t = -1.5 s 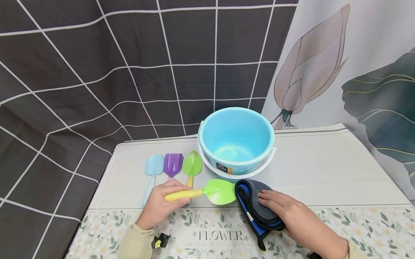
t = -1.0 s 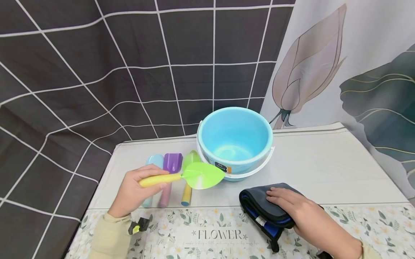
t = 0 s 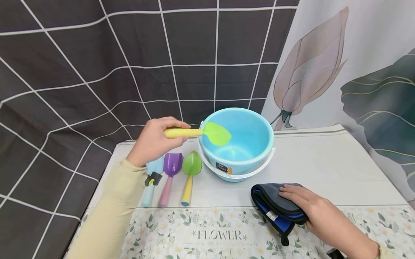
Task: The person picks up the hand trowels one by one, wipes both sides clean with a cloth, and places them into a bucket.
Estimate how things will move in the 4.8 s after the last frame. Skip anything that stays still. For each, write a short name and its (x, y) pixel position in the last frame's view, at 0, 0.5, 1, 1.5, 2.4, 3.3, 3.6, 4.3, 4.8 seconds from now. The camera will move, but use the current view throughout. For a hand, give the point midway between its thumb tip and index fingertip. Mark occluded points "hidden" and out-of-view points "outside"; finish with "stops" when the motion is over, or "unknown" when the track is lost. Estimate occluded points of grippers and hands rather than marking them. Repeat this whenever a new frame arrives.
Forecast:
green trowel with yellow handle: (202, 132) (217, 134) (216, 140) (216, 146) (219, 150) (215, 150) (218, 152) (223, 148) (229, 143)
left hand: (189, 133) (210, 132) (216, 137) (219, 146) (224, 144) (221, 147) (220, 148) (220, 139) (193, 138)

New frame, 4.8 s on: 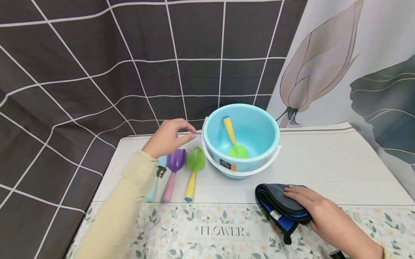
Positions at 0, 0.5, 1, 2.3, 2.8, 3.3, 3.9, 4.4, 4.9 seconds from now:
light blue trowel: (156, 178) (156, 178) (156, 178) (157, 173) (157, 172) (154, 173) (169, 179) (188, 191) (204, 201)
folded gray and blue cloth: (283, 204) (285, 202) (287, 202) (287, 204) (287, 204) (287, 202) (284, 197) (278, 199) (270, 201)
left hand: (197, 134) (165, 150) (155, 175) (157, 181) (157, 180) (154, 181) (167, 190) (184, 204) (198, 212)
right hand: (301, 203) (305, 201) (308, 201) (307, 202) (308, 202) (309, 202) (308, 199) (301, 200) (291, 203)

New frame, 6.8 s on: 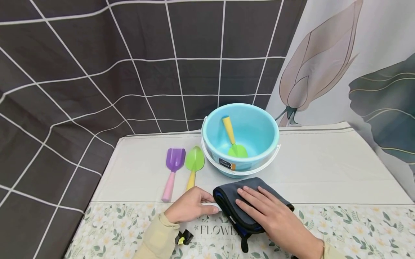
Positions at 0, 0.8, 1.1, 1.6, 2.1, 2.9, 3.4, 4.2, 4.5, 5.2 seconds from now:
light blue trowel: (213, 204) (215, 203) (215, 203) (218, 202) (221, 202) (221, 201) (220, 200) (217, 201) (212, 202) (208, 200)
folded gray and blue cloth: (250, 204) (249, 202) (249, 202) (252, 201) (258, 203) (269, 199) (278, 197) (254, 201) (248, 202) (245, 202)
left hand: (222, 211) (219, 205) (218, 204) (218, 203) (216, 204) (212, 204) (211, 202) (213, 202) (214, 202) (218, 204)
right hand: (249, 208) (247, 209) (249, 209) (253, 206) (259, 205) (272, 201) (287, 199) (260, 202) (255, 205) (246, 205)

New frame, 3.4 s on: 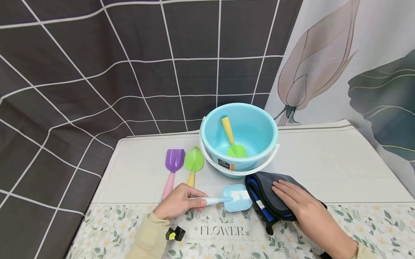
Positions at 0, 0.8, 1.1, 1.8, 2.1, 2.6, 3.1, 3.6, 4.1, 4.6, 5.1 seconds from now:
light blue trowel: (219, 200) (217, 201) (211, 202) (208, 200) (209, 200) (210, 200) (211, 200) (213, 200) (216, 201) (219, 200) (221, 200)
folded gray and blue cloth: (278, 197) (253, 201) (247, 202) (244, 203) (244, 203) (246, 203) (246, 203) (248, 203) (250, 203) (254, 203) (259, 202)
right hand: (287, 199) (259, 202) (253, 206) (245, 206) (243, 207) (243, 208) (246, 209) (248, 209) (250, 208) (256, 206) (259, 204)

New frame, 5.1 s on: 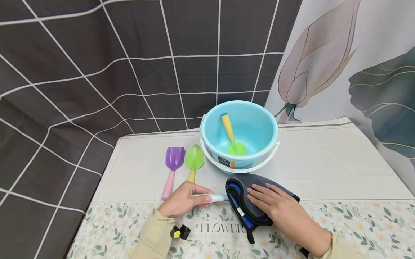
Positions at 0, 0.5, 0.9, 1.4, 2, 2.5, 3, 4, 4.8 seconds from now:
light blue trowel: (221, 198) (221, 197) (220, 198) (218, 195) (216, 193) (218, 189) (220, 191) (223, 195) (210, 196)
folded gray and blue cloth: (259, 200) (263, 199) (266, 198) (263, 197) (273, 194) (279, 192) (280, 190) (257, 195) (242, 199)
left hand: (215, 199) (214, 200) (212, 200) (209, 198) (205, 196) (207, 193) (208, 192) (215, 196) (218, 199)
right hand: (259, 201) (265, 201) (270, 198) (281, 200) (293, 192) (299, 189) (301, 185) (267, 185) (255, 197)

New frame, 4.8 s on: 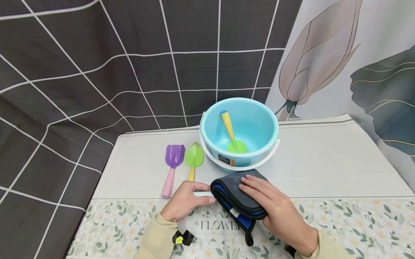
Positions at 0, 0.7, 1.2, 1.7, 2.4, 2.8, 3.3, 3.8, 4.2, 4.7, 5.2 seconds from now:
light blue trowel: (210, 194) (212, 192) (216, 193) (222, 191) (222, 191) (221, 190) (219, 190) (217, 190) (216, 189) (217, 188) (224, 192)
folded gray and blue cloth: (242, 197) (244, 197) (248, 197) (251, 196) (253, 195) (254, 195) (259, 195) (264, 193) (268, 191) (269, 190) (259, 192)
left hand: (218, 196) (217, 193) (216, 193) (213, 192) (210, 192) (209, 192) (207, 192) (205, 191) (204, 190) (205, 190) (212, 192)
right hand: (255, 195) (252, 201) (257, 199) (263, 199) (264, 202) (267, 201) (274, 198) (279, 195) (285, 195) (289, 191) (278, 192)

